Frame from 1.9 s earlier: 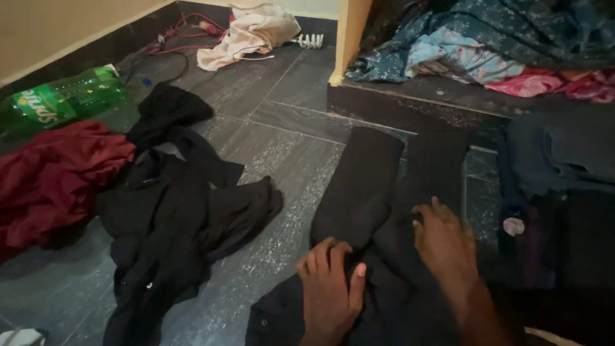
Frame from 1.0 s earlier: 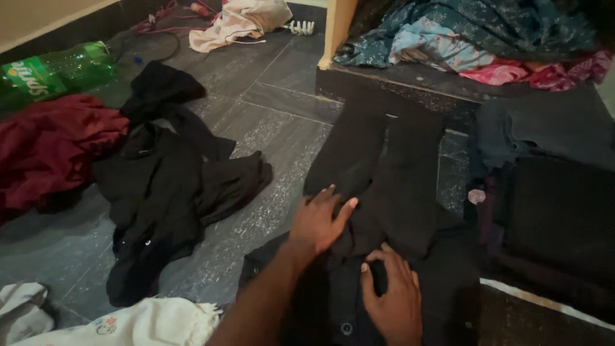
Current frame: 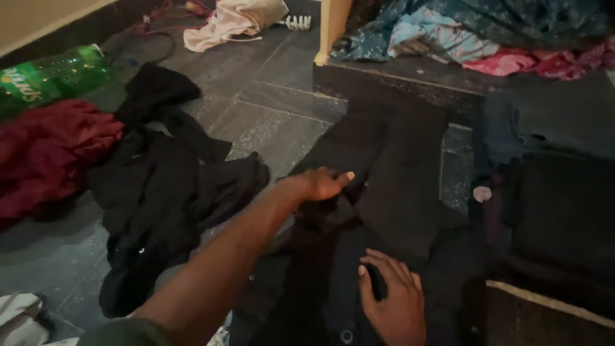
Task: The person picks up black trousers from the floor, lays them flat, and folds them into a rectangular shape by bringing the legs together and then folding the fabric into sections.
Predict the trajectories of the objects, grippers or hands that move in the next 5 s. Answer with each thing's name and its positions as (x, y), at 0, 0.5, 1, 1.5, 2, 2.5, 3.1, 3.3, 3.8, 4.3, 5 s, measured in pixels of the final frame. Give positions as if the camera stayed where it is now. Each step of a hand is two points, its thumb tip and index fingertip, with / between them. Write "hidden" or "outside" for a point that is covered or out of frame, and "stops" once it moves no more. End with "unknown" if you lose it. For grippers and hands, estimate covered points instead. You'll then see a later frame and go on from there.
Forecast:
black trousers: (365, 229) (365, 224) (367, 224) (366, 228) (364, 224) (362, 219) (355, 218) (356, 218) stops
left hand: (351, 174)/(340, 173) (347, 165)/(343, 161) (353, 162)/(353, 149) (351, 181)/(341, 162) (346, 138)/(339, 128) (348, 154)/(344, 137) (424, 208)/(416, 189) (425, 190)/(424, 172) (423, 161)/(417, 153) (420, 183)/(418, 167) (426, 183)/(423, 173)
right hand: (363, 269)/(365, 258) (365, 270)/(365, 259) (368, 269)/(367, 259) (368, 269)/(368, 261) (367, 269)/(367, 263) (369, 268)/(365, 262) (371, 271)/(378, 255) (371, 271)/(378, 251) (369, 272)/(370, 258) (372, 270)/(375, 255) (368, 271)/(382, 248)

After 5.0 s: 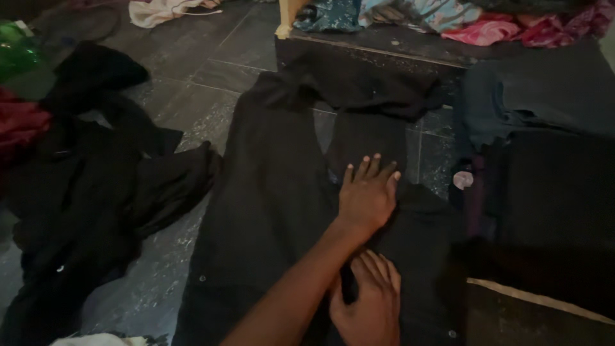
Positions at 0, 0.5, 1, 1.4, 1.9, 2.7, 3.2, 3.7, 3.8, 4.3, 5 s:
black trousers: (325, 211) (329, 212) (323, 212) (318, 211) (325, 219) (314, 260) (307, 283) (339, 268) (339, 267) (334, 280) (310, 276)
left hand: (397, 174)/(395, 162) (405, 139)/(398, 129) (398, 162)/(394, 151) (401, 133)/(392, 125) (421, 178)/(423, 154) (230, 268)/(188, 234) (248, 261)/(229, 205) (362, 345)/(330, 265) (329, 320)/(310, 262) (360, 335)/(347, 290) (346, 320)/(335, 299)
right hand: (335, 275)/(351, 248) (334, 276)/(348, 249) (338, 275)/(346, 258) (334, 280)/(346, 258) (332, 281)/(349, 260) (305, 327)/(317, 288) outside/(290, 312) outside/(330, 316) outside/(337, 314) (379, 345)/(398, 314) outside/(373, 319)

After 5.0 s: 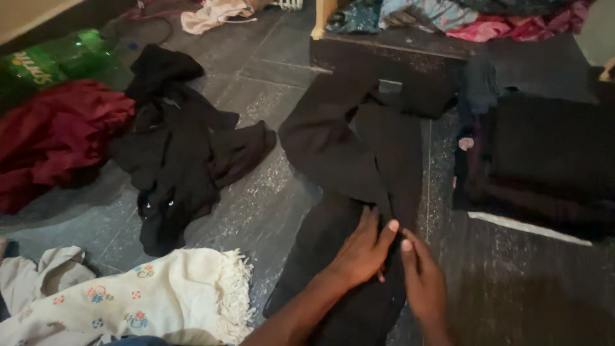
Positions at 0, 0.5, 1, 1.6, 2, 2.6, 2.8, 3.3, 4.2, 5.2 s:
black trousers: (360, 197) (354, 190) (360, 188) (363, 187) (373, 186) (379, 183) (381, 184) (374, 189) (363, 183) (364, 176)
left hand: (392, 213)/(379, 212) (360, 191)/(343, 202) (364, 199)/(353, 218) (367, 206)/(335, 202) (412, 204)/(410, 193) (361, 180)/(377, 144) (374, 179)/(393, 152) (373, 177)/(360, 150) (348, 175)/(326, 157) (350, 170)/(342, 168)
right hand: (406, 243)/(405, 230) (387, 249)/(393, 238) (411, 190)/(429, 184) (421, 196)/(429, 187) (428, 189)/(419, 183) (413, 195)/(425, 188) (412, 191)/(429, 190) (433, 189)/(433, 192) (399, 191)/(408, 181) (390, 175)/(405, 160)

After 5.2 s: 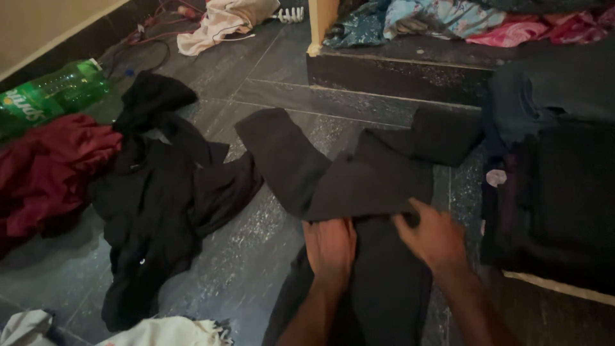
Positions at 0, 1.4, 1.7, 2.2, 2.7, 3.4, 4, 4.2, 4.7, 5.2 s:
black trousers: (365, 221) (380, 203) (389, 194) (382, 195) (384, 182) (380, 175) (380, 174) (380, 175) (387, 167) (396, 157)
left hand: (347, 215)/(339, 211) (384, 151)/(371, 121) (362, 171)/(367, 151) (348, 179)/(336, 171) (347, 178)/(340, 169) (343, 193)/(342, 171) (349, 178)/(344, 185) (345, 186)/(335, 172) (356, 130)/(339, 143) (406, 93)/(380, 79)
right hand: (397, 219)/(416, 200) (415, 195)/(423, 191) (419, 197)/(433, 180) (426, 188)/(427, 183) (425, 153)/(448, 149) (422, 98)/(427, 92) (405, 127)/(411, 132) (415, 135)/(422, 138) (402, 136)/(414, 117) (407, 141)/(420, 124)

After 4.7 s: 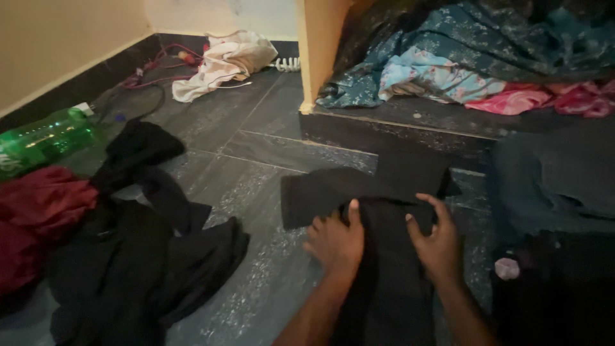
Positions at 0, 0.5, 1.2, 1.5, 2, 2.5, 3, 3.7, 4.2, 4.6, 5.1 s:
black trousers: (389, 250) (400, 236) (407, 222) (413, 220) (414, 224) (398, 264) (423, 244) (470, 209) hidden hidden (396, 286)
left hand: (354, 206)/(336, 216) (409, 165)/(381, 147) (395, 158)/(386, 158) (402, 163)/(398, 177) (398, 188)/(387, 179) (394, 168)/(395, 181) (352, 37)/(373, 93) outside unknown
right hand: (406, 216)/(419, 195) (412, 219)/(426, 201) (437, 207)/(435, 199) (427, 214)/(463, 188) (439, 205)/(436, 199) (441, 165)/(413, 191) outside/(482, 56) unknown

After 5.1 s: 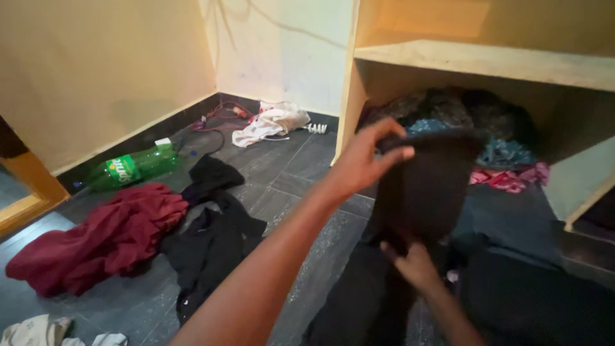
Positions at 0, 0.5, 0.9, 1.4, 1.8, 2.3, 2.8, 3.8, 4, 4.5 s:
black trousers: (394, 245) (368, 296) (373, 294) (380, 290) (386, 287) (384, 275) outside outside outside (371, 326)
left hand: (409, 155)/(401, 140) (366, 269)/(372, 259) (358, 285)/(363, 275) (375, 261)/(354, 248) (377, 258)/(373, 245) (384, 223)/(371, 193) (349, 333)/(347, 298) outside outside (345, 333)/(322, 313)
right hand: (383, 254)/(388, 244) (419, 270)/(396, 273) (398, 282)/(404, 268) (396, 262)/(421, 267) (399, 261)/(422, 257) (411, 233)/(421, 214) outside/(397, 312) outside outside outside/(399, 323)

